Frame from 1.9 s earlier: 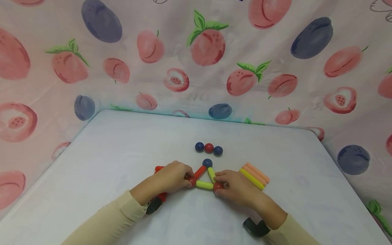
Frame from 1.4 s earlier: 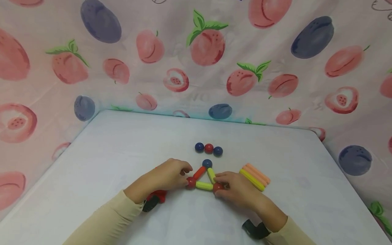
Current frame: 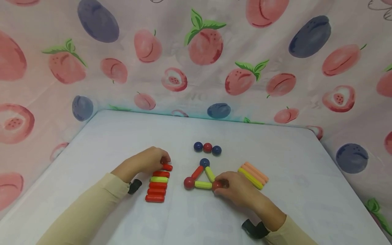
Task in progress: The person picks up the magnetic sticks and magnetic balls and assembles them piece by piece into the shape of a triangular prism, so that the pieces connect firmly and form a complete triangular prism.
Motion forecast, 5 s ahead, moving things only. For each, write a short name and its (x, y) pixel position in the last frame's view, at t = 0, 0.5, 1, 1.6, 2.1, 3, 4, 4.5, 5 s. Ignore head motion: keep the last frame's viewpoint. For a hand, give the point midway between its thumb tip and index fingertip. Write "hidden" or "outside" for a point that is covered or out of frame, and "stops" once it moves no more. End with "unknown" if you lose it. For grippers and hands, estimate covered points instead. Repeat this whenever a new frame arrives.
short red magnetic stick: (166, 167) (172, 165) (187, 154) (205, 155) stops
short red magnetic stick: (161, 174) (161, 174) (161, 174) (161, 174) (161, 174) (161, 174) (162, 172) (163, 167) (171, 163)
left hand: (167, 166) (174, 165) (192, 155) (207, 154) (208, 154) (174, 166) (165, 170) (166, 168) (175, 167)

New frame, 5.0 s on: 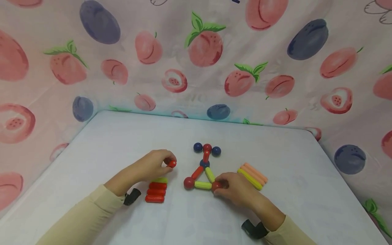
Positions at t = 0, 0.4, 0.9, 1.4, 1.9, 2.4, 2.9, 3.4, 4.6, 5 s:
triangular magnetic stick-and-ball frame: (203, 177) (203, 177) (203, 177) (203, 177) (203, 177) (202, 178) (201, 177) (200, 177) (196, 179) (196, 179)
short red magnetic stick: (206, 157) (206, 157) (206, 157) (206, 157) (206, 157) (208, 157) (208, 156) (212, 159) (212, 171) (212, 172)
short red magnetic stick: (171, 163) (179, 170) (186, 175) (188, 176) (190, 176) (187, 170) (187, 170) (187, 165) (189, 158) (189, 158)
left hand: (175, 168) (183, 174) (189, 177) (191, 177) (194, 177) (191, 171) (192, 171) (190, 166) (191, 159) (192, 158)

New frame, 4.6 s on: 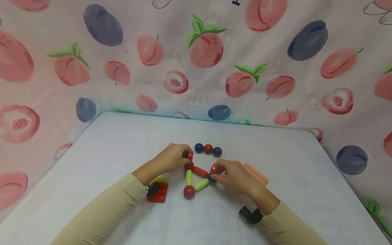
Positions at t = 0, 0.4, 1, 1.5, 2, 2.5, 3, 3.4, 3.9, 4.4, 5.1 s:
blue magnetic ball: (217, 152) (217, 152) (217, 152) (217, 152) (213, 150) (196, 150) (191, 150) stops
blue magnetic ball: (199, 148) (199, 148) (199, 148) (199, 148) (199, 148) (199, 148) (199, 148) (199, 148) (199, 148) (199, 149) (204, 155)
right hand: (211, 175) (212, 174) (220, 155) (216, 150) (212, 150) (195, 150) (195, 150) (209, 147) (204, 144) (201, 148) (204, 154)

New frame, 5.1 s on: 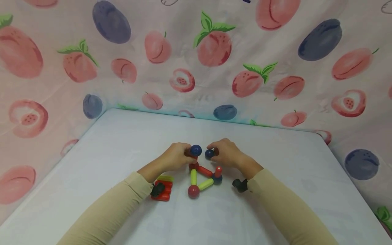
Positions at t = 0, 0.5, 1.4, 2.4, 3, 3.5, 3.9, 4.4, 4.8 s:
blue magnetic ball: (209, 154) (210, 157) (211, 156) (218, 155) (219, 163) (220, 164) (222, 166) (218, 169) (218, 169)
left hand: (197, 160) (197, 160) (197, 160) (197, 160) (197, 160) (198, 160) (197, 159) (198, 155) (182, 165)
right hand: (210, 154) (211, 157) (211, 156) (218, 154) (219, 164) (219, 165) (221, 167) (216, 171) (216, 170)

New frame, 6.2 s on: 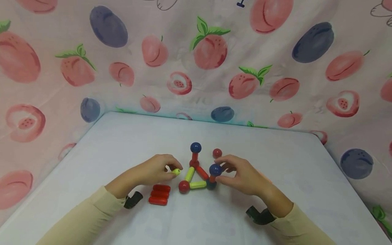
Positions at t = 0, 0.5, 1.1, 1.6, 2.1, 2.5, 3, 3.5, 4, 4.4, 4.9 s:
red magnetic ball: (217, 153) (217, 153) (217, 154) (218, 157) (219, 149) (210, 153) (194, 171) (190, 173) stops
short lime-green magnetic stick: (175, 172) (182, 179) (185, 180) (185, 180) (184, 180) (185, 179) (186, 180) stops
left hand: (180, 173) (184, 178) (188, 179) (188, 179) (188, 179) (188, 179) (188, 179) (188, 179) (188, 179) (191, 173) (190, 172)
right hand: (215, 170) (223, 153) (218, 150) (218, 156) (218, 150) (209, 153) (195, 170) (191, 174) (192, 172) (209, 163) (243, 167)

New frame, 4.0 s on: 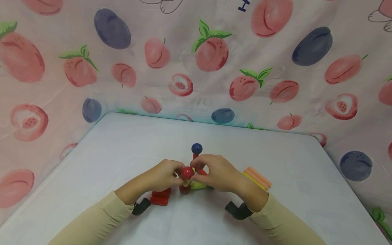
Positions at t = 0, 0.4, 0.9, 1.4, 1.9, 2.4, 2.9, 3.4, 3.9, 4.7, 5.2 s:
long yellow magnetic stick: (255, 182) (255, 182) (255, 182) (255, 182) (249, 178) (245, 181) (239, 163) (218, 156) (201, 168) (199, 173) (200, 174)
left hand: (189, 179) (192, 174) (192, 173) (191, 172) (191, 172) (190, 172) stops
right hand: (193, 173) (210, 164) (244, 168) (246, 172) (247, 180) (243, 182) (235, 164) (215, 155) (197, 167) (197, 174) (197, 175)

